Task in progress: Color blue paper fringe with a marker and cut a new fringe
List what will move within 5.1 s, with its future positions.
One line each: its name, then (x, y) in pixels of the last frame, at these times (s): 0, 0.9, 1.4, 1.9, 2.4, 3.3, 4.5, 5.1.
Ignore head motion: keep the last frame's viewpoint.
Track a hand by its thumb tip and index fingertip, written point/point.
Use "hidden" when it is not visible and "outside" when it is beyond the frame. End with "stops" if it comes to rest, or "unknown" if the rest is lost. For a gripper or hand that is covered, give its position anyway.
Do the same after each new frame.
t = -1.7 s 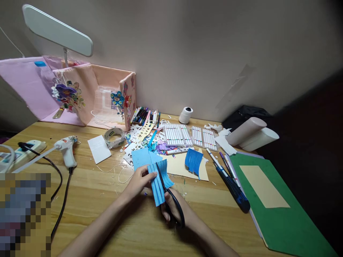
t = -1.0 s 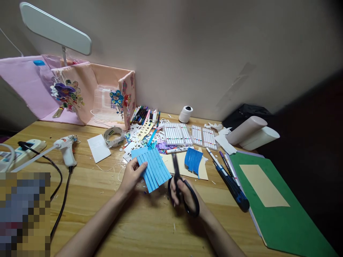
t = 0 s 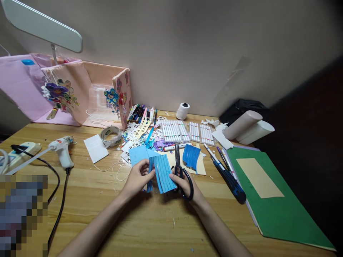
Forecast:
black scissors: (181, 175) (181, 173) (181, 173) (182, 171) (176, 179) (166, 195) (163, 198) (163, 197)
light blue lined paper: (162, 174) (161, 172) (162, 171) (163, 169) (149, 154) (151, 157) (150, 158) (152, 160)
left hand: (158, 169)/(156, 167) (159, 170)/(159, 167) (160, 168)/(158, 174) (167, 179)/(162, 179) (153, 163)/(149, 166) (155, 167)/(151, 167) (153, 165)/(149, 169) (156, 166)/(150, 170)
right hand: (169, 173)/(172, 177) (169, 172)/(173, 176) (170, 171)/(173, 175) (171, 170)/(174, 172) (176, 169)/(164, 185) (166, 186)/(158, 206) (165, 192)/(158, 207) (160, 192)/(158, 207)

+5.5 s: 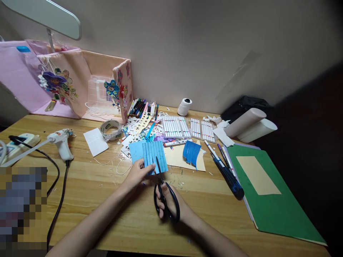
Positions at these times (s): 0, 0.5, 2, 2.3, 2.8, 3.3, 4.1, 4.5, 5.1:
light blue lined paper: (155, 158) (154, 158) (155, 166) (155, 166) (153, 169) (153, 170) (155, 174) stops
left hand: (158, 164)/(153, 168) (156, 162)/(152, 166) (156, 164)/(153, 165) (155, 162)/(152, 165) (152, 159)/(150, 159) (153, 160)/(150, 161) (155, 164)/(151, 166) (157, 166)/(153, 168) (158, 165)/(154, 166)

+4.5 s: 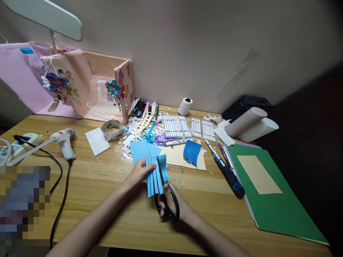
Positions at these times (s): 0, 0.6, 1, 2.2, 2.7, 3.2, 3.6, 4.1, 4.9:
black scissors: (164, 188) (164, 189) (172, 182) (183, 168) (182, 169) (180, 170) (164, 187) stops
light blue lined paper: (156, 174) (156, 174) (152, 162) (163, 166) (162, 164) (158, 157) (141, 145) (150, 149) (150, 151)
left hand: (157, 164)/(154, 166) (158, 163)/(155, 165) (151, 154)/(150, 155) (164, 168)/(164, 169) (168, 174)/(165, 175) (163, 168)/(158, 169) (151, 154)/(146, 155) (156, 160)/(150, 162) (157, 160)/(151, 162)
right hand: (164, 184)/(156, 196) (161, 184)/(156, 194) (174, 174)/(167, 189) (169, 167)/(168, 166) (169, 166)/(173, 171) (168, 165)/(169, 172) (166, 177)/(156, 194) (165, 180)/(157, 197) (161, 183)/(158, 198)

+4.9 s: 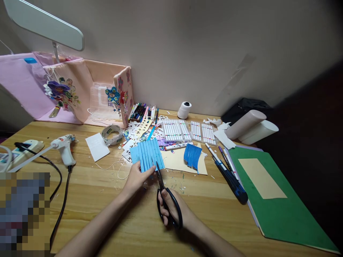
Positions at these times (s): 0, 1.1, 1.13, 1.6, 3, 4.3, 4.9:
light blue lined paper: (150, 156) (152, 158) (152, 158) (154, 160) (153, 167) (156, 171) (152, 176)
left hand: (157, 165)/(152, 167) (158, 168)/(154, 172) (158, 168)/(154, 172) (160, 171)/(155, 176) (156, 165)/(152, 169) (160, 170)/(155, 172) (154, 162)/(150, 165)

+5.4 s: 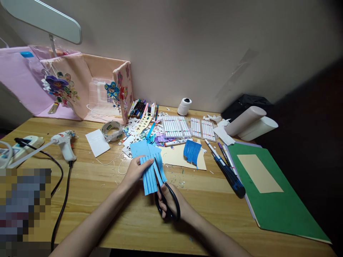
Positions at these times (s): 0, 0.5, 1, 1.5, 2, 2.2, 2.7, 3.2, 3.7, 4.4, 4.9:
black scissors: (163, 188) (164, 189) (164, 188) (184, 170) (181, 170) (177, 172) (183, 169) (182, 167) (181, 168) stops
light blue lined paper: (152, 173) (154, 175) (154, 176) (154, 164) (152, 172) (154, 175) (161, 169) (162, 167) (162, 163) stops
left hand: (155, 159)/(152, 163) (158, 162)/(154, 165) (157, 161)/(154, 163) (152, 157)/(150, 156) (154, 157)/(150, 162) (156, 159)/(154, 162) (166, 173)/(165, 172) (166, 180)/(163, 177) (161, 166)/(160, 169) (165, 168)/(164, 170) (168, 176)/(164, 176)
right hand: (162, 184)/(158, 198) (165, 184)/(158, 198) (164, 184)/(157, 198) (178, 164)/(174, 175) (169, 167)/(170, 169) (165, 171)/(166, 171) (170, 168)/(173, 170) (170, 167)/(172, 169) (169, 168)/(175, 170) (170, 168)/(174, 170) (168, 169)/(173, 172)

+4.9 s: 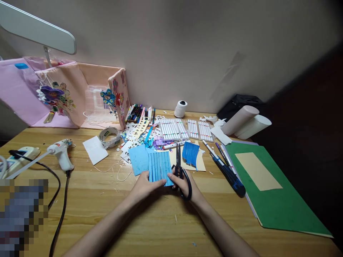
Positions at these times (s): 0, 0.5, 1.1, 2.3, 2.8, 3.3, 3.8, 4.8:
black scissors: (180, 173) (182, 171) (182, 171) (169, 187) (166, 191) stops
light blue lined paper: (160, 168) (162, 167) (162, 168) (143, 155) (145, 157) (146, 157) stops
left hand: (168, 180)/(164, 180) (162, 170)/(157, 178) (163, 171)/(156, 178) (153, 163)/(150, 165) (155, 166)/(151, 169) (155, 165)/(150, 171) (154, 162)/(151, 166) (157, 165)/(154, 169)
right hand: (167, 173)/(173, 176) (169, 171)/(175, 174) (169, 170)/(174, 173) (169, 177)/(159, 194) (164, 184)/(157, 204) (164, 188)/(160, 204) (165, 184)/(161, 198) (164, 188)/(161, 202)

